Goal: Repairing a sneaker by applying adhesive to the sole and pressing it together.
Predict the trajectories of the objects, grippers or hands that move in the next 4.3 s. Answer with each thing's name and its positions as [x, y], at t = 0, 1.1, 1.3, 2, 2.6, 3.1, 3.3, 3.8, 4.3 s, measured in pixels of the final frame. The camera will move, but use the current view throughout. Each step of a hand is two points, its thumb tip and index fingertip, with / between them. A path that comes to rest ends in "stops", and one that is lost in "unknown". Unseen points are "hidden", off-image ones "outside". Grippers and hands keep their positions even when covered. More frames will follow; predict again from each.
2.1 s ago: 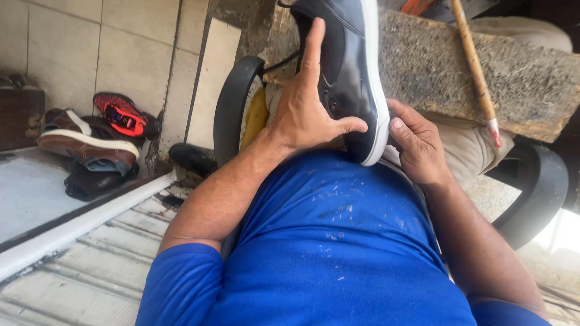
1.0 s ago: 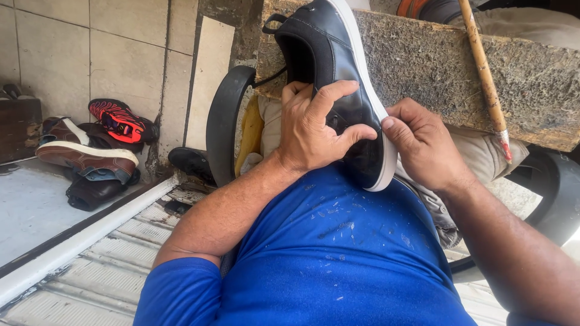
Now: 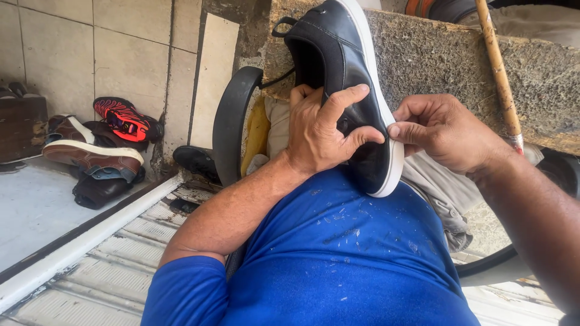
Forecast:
black sneaker with white sole: [352, 91] [364, 188] [362, 182] [402, 128] [360, 152] [371, 156] [363, 152] [361, 153] [354, 129]
left hand: [384, 140]/[361, 90] [367, 207]/[354, 168] [366, 200]/[348, 165] [354, 136]/[370, 108] [388, 121]/outside [411, 121]/outside [390, 106]/outside [389, 137]/outside [356, 72]/[315, 0]
right hand: [388, 132]/[392, 134] [391, 194]/[421, 175] [389, 181]/[418, 166] [522, 179]/outside [379, 188]/[401, 100] [437, 87]/[411, 106] [424, 118]/[383, 85] [413, 136]/[391, 82] [411, 195]/[369, 125]

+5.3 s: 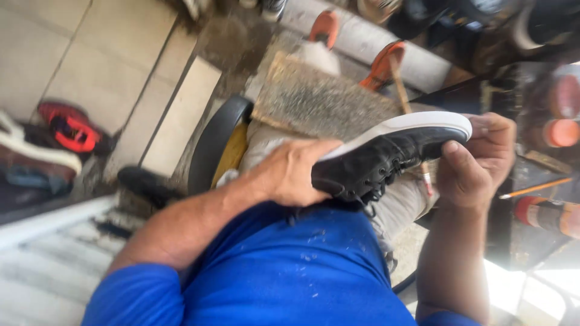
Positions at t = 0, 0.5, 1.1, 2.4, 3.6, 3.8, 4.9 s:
black sneaker with white sole: [381, 158] [300, 170] [296, 158] [343, 172] [351, 172] [338, 161] [325, 160]
left hand: [329, 190]/[341, 154] [278, 151]/[287, 126] [279, 137]/[264, 85] [343, 137]/[344, 107] [362, 136]/[356, 103] [344, 130]/[330, 89] [337, 103]/[339, 48]
right hand: [452, 146]/[477, 126] [339, 194]/[332, 148] [339, 156]/[320, 106] [344, 131]/[357, 124] [343, 128]/[369, 102] [349, 162]/[366, 135] [339, 180]/[349, 144]

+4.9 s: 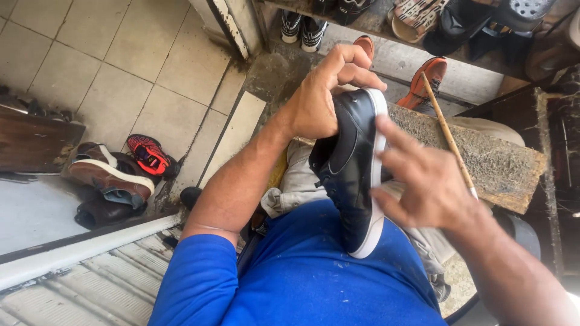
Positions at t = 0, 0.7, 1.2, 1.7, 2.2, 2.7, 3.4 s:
black sneaker with white sole: [357, 170] [383, 187] [383, 185] [356, 169] [339, 156] [366, 181] [403, 185]
left hand: [366, 118]/[364, 71] [406, 141]/[442, 86] [419, 152]/[432, 86] [355, 134]/[357, 72] [339, 181]/[319, 120] [386, 216]/[352, 147] [418, 208]/[410, 138]
right hand: [372, 189]/[380, 155] [432, 111]/[457, 111] [430, 152]/[455, 123] [380, 216]/[398, 160] [356, 173]/[370, 140] [371, 238]/[381, 197] [444, 253]/[491, 190]

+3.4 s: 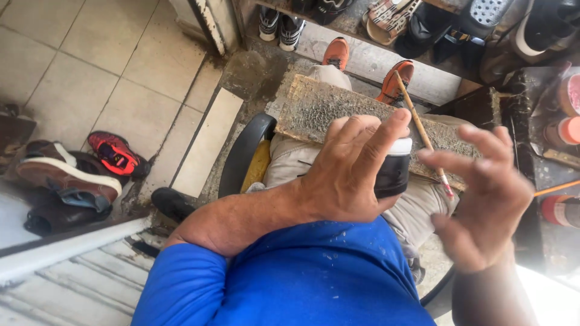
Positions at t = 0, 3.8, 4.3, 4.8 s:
black sneaker with white sole: [388, 168] [188, 177] stops
left hand: [403, 187]/[400, 115] [128, 202]/[110, 215] [212, 156]/[198, 154] [290, 1]/outside

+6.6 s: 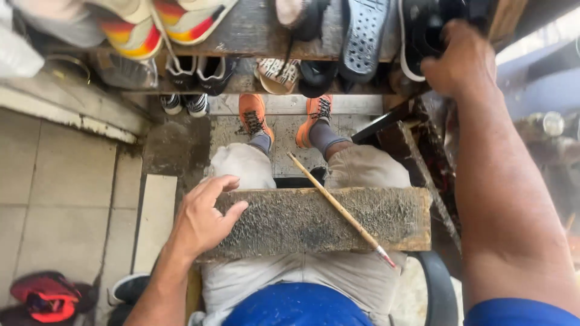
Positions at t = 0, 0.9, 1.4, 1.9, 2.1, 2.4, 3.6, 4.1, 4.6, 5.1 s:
black sneaker with white sole: [428, 36] [317, 245] [298, 273] [294, 277] [295, 277] [296, 283] [364, 289] [347, 322] outside outside
left hand: [246, 206]/[239, 184] [300, 237]/[287, 195] [285, 258]/[274, 213] [310, 256]/[275, 203] [314, 258]/[274, 208] [320, 259]/[274, 210] [352, 310]/[338, 263] outside/[335, 293] outside/[346, 320] outside
right hand: [431, 58]/[441, 38] outside [315, 312]/[322, 255] [341, 249]/[318, 225] [335, 236]/[319, 229] [331, 245]/[324, 245] [409, 258]/[416, 212] [417, 300]/[445, 256] outside/[410, 299] [378, 325]/[403, 319]

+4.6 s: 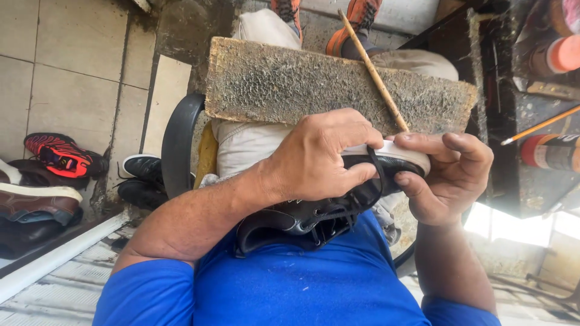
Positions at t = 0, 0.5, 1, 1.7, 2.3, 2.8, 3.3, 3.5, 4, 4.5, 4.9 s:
black sneaker with white sole: [335, 199] [335, 204] [332, 206] [330, 201] [297, 219] [303, 218] [303, 217] [305, 220] [303, 203] [339, 178] [340, 177]
left hand: [373, 168]/[379, 147] [371, 162]/[374, 161] [368, 156]/[359, 167] [361, 153]/[362, 160] [340, 187]/[341, 180] [348, 194]/[347, 180] [350, 202]/[347, 180] [352, 198]/[350, 181] [347, 178]/[344, 157] [373, 52]/[409, 25] [369, 48]/[412, 50]
right hand: [403, 177]/[452, 141] [404, 169]/[439, 156] [394, 166]/[416, 173] [398, 169]/[429, 160] [361, 191]/[375, 178] [367, 195]/[386, 185] [375, 197]/[392, 188] [362, 188]/[380, 182] [394, 208]/[401, 174] [385, 121]/[423, 49] [383, 159]/[385, 89]

